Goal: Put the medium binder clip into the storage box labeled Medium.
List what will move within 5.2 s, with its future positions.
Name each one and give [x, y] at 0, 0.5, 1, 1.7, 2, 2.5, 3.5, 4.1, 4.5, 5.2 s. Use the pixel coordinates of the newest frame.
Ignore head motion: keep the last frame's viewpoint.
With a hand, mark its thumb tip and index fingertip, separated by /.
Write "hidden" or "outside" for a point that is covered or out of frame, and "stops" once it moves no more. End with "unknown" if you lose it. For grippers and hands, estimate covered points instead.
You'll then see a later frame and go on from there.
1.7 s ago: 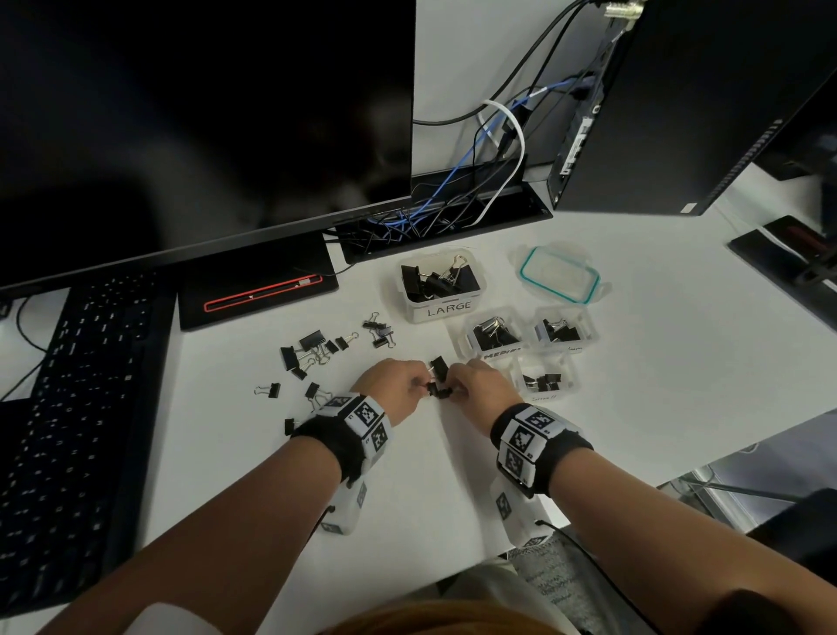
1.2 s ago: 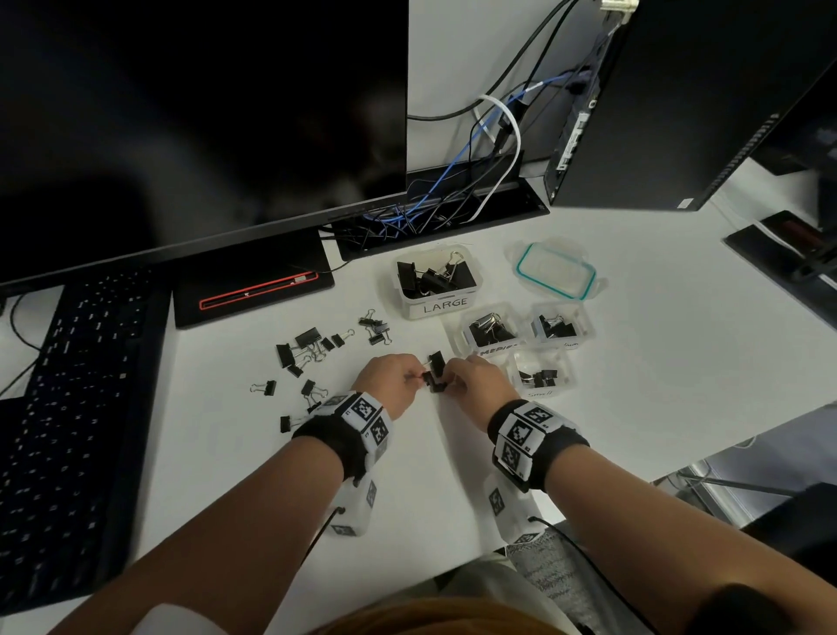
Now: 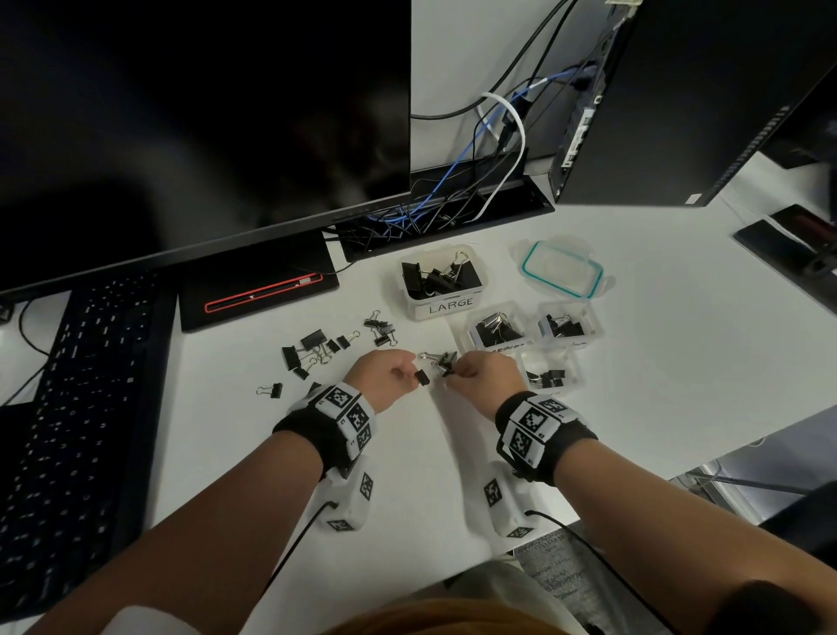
small black binder clip: [421, 376] [426, 357] [482, 348] [513, 337] [537, 353] [537, 365] hidden hidden hidden hidden
small black binder clip: [449, 372] [462, 362] [546, 346] [554, 363] hidden hidden hidden hidden hidden hidden
medium black binder clip: hidden hidden [312, 467] [312, 467] [312, 467] [312, 467] [312, 467] [312, 467] [312, 464] [408, 377]
medium black binder clip: hidden hidden hidden [341, 460] [341, 460] [341, 460] [341, 460] [341, 460] [345, 454] [472, 356]
left hand: [412, 381]/[410, 378] [417, 364]/[424, 352] [481, 353]/[486, 348] [518, 343]/[516, 335] [536, 357]/[540, 351] [538, 362]/[530, 357] [357, 414]/[363, 397] [317, 491]/[303, 443] [326, 474]/[317, 443] [416, 383]/[409, 357]
right hand: [445, 374]/[452, 370] [463, 366]/[467, 358] [549, 349]/[546, 342] [560, 361]/[556, 357] [569, 346]/[552, 326] [568, 343]/[550, 329] [433, 418]/[419, 399] [363, 460]/[356, 435] [347, 452]/[348, 445] [482, 362]/[467, 351]

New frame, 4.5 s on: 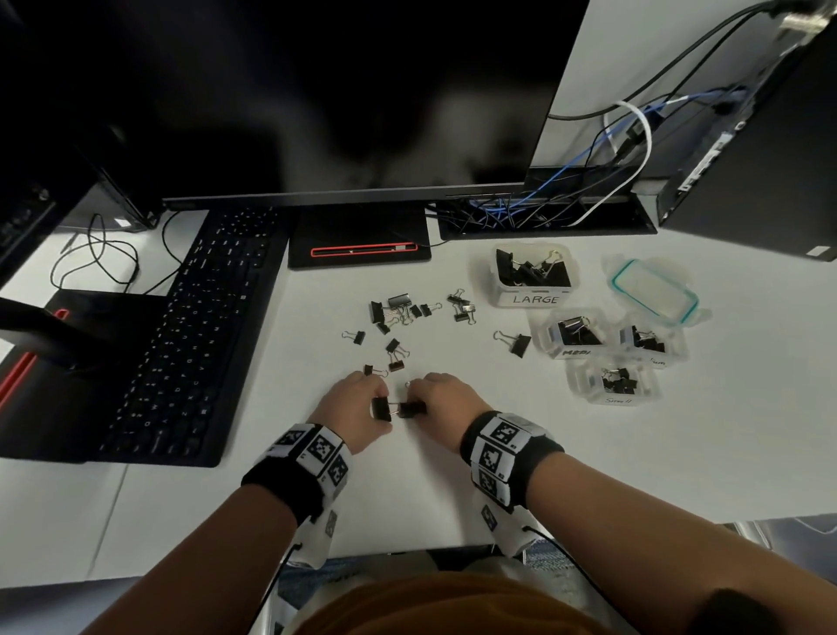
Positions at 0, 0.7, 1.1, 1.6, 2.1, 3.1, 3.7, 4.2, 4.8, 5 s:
medium black binder clip: [381, 408] [488, 352] [551, 331] [586, 319] [615, 319] [644, 328] [642, 333] [641, 334] [639, 331] hidden
medium black binder clip: [411, 408] [553, 348] [647, 333] [668, 342] [661, 340] hidden hidden hidden hidden hidden
left hand: [390, 422]/[387, 393] [494, 360]/[491, 335] [555, 339]/[555, 315] [590, 330]/[589, 304] [618, 331]/[618, 307] [655, 336]/[635, 316] [646, 334]/[643, 321] [643, 338]/[636, 334] [647, 332]/[639, 321] [640, 323]/[635, 329]
right hand: [414, 407]/[414, 402] [562, 355]/[548, 342] [657, 338]/[644, 329] [679, 338]/[660, 332] [681, 331]/[653, 327] [668, 333]/[662, 329] [674, 328]/[665, 325] [671, 346]/[653, 334] [673, 326]/[671, 315] [671, 329]/[672, 317]

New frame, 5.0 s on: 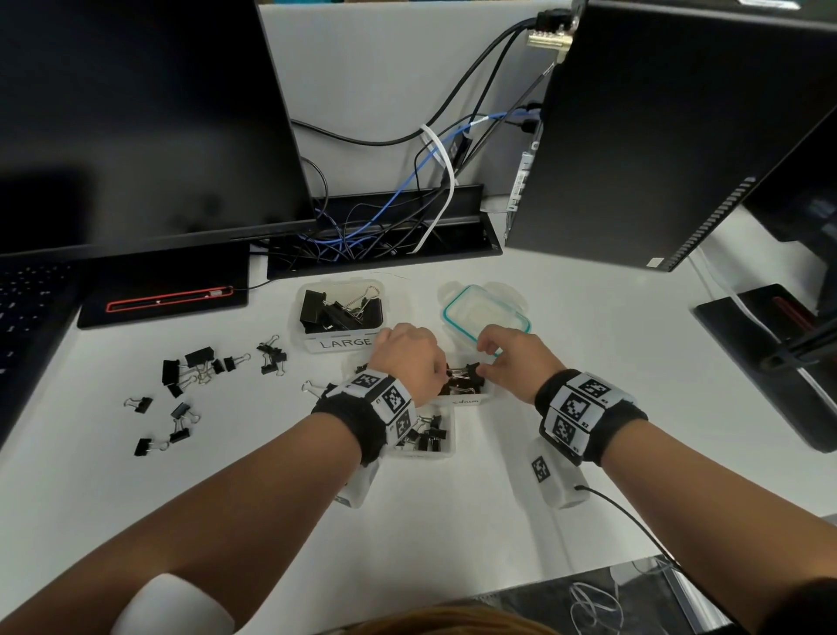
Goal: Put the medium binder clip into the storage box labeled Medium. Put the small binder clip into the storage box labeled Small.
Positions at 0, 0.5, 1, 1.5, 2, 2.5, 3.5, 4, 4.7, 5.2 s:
medium black binder clip: [324, 391] [324, 391] [321, 395] [317, 399] [322, 402] [315, 403] [307, 394] [385, 369] [471, 379] [462, 377]
medium black binder clip: [199, 357] [199, 357] [199, 357] [199, 357] hidden hidden [227, 354] [301, 363] [363, 362] [359, 357]
left hand: [446, 363]/[447, 368] [447, 364]/[447, 352] [361, 367]/[369, 353] [268, 402]/[277, 385] [235, 369]/[241, 356] [193, 361]/[211, 343] [231, 355]/[240, 343] [306, 355]/[309, 344] [365, 360]/[367, 352] [357, 353]/[357, 344]
right hand: [479, 367]/[479, 353] [475, 368]/[471, 355] [403, 364]/[399, 354] [318, 392]/[320, 378] [321, 412]/[320, 391] [309, 406]/[316, 391] [305, 398]/[309, 385] [381, 377]/[376, 365] [476, 383]/[468, 373] [459, 367]/[449, 350]

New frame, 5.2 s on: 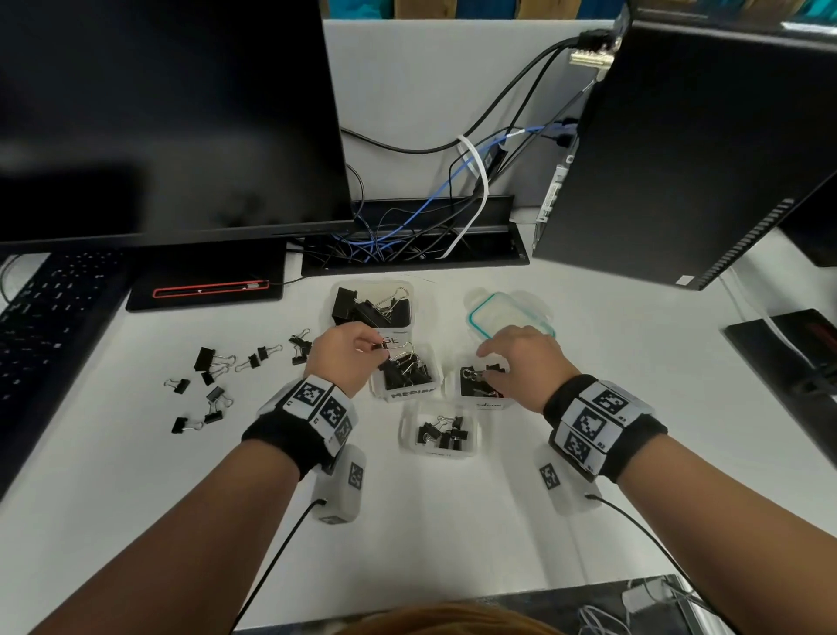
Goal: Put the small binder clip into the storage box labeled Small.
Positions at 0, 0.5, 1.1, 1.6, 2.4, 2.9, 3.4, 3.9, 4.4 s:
medium black binder clip: [388, 354] [398, 364] [398, 370] [393, 368] hidden hidden hidden hidden hidden
left hand: [386, 349]/[387, 341] [394, 357]/[398, 355] [405, 372]/[405, 354] [395, 367]/[396, 350] [253, 373]/[259, 362] [182, 362]/[196, 346] [200, 369]/[209, 342] [208, 365]/[213, 347] [218, 359]/[220, 343]
right hand: [485, 369]/[476, 352] [441, 373]/[425, 365] [437, 377]/[421, 357] [431, 375]/[415, 356] [316, 385]/[319, 369] [297, 388]/[302, 358] [292, 379]/[302, 343] [290, 359]/[298, 348] [296, 358]/[296, 354]

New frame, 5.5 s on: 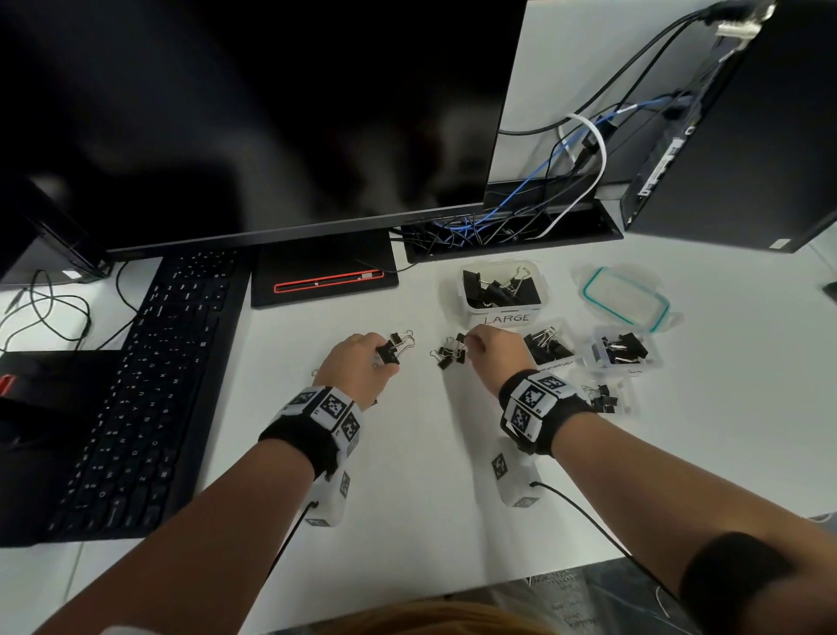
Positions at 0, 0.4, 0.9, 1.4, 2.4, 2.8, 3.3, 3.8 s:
medium black binder clip: [387, 354] [427, 350] [504, 355] [528, 352] [562, 328] [605, 339] [617, 341] [616, 344]
small black binder clip: [462, 339] [481, 339] [584, 347] [601, 390] hidden hidden hidden hidden
left hand: [392, 359]/[383, 339] [432, 354]/[422, 331] [516, 358]/[499, 344] [540, 356]/[525, 347] [568, 332]/[554, 309] [614, 347]/[601, 326] [621, 344]/[620, 316] [620, 336]/[622, 327]
right hand: [472, 334]/[470, 342] [490, 338]/[484, 337] [588, 348]/[587, 351] [605, 385]/[597, 384] [655, 334]/[634, 316] [652, 337]/[630, 322] [645, 337]/[632, 323] [637, 349]/[628, 323]

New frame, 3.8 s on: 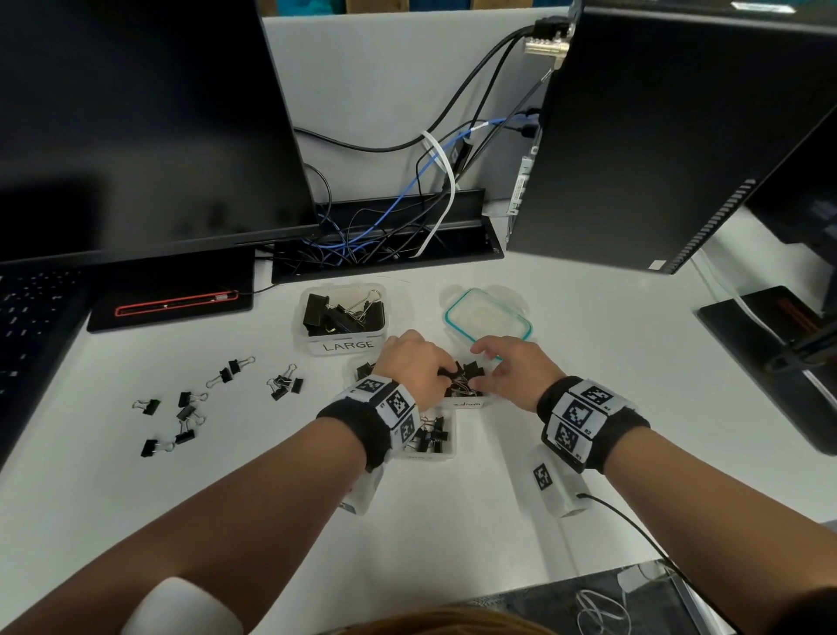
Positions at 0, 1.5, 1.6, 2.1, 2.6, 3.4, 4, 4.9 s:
small black binder clip: [297, 385] [297, 385] [297, 385] [297, 385] [297, 385] [296, 387] [313, 394] [308, 402]
small black binder clip: [277, 393] [277, 393] [277, 393] [277, 393] [277, 393] [277, 393] [281, 392] [283, 413]
left hand: [451, 367]/[460, 356] [444, 377]/[443, 353] [442, 380]/[440, 349] [387, 386]/[386, 366] [278, 408]/[281, 395] [261, 399]/[267, 382] [284, 397]/[272, 371] [280, 411]/[279, 383]
right hand: [469, 381]/[469, 351] [459, 384]/[444, 366] [457, 385]/[444, 366] [429, 382]/[418, 356] [327, 396]/[323, 375] [293, 402]/[296, 374] [308, 395]/[319, 392] [300, 404]/[308, 390]

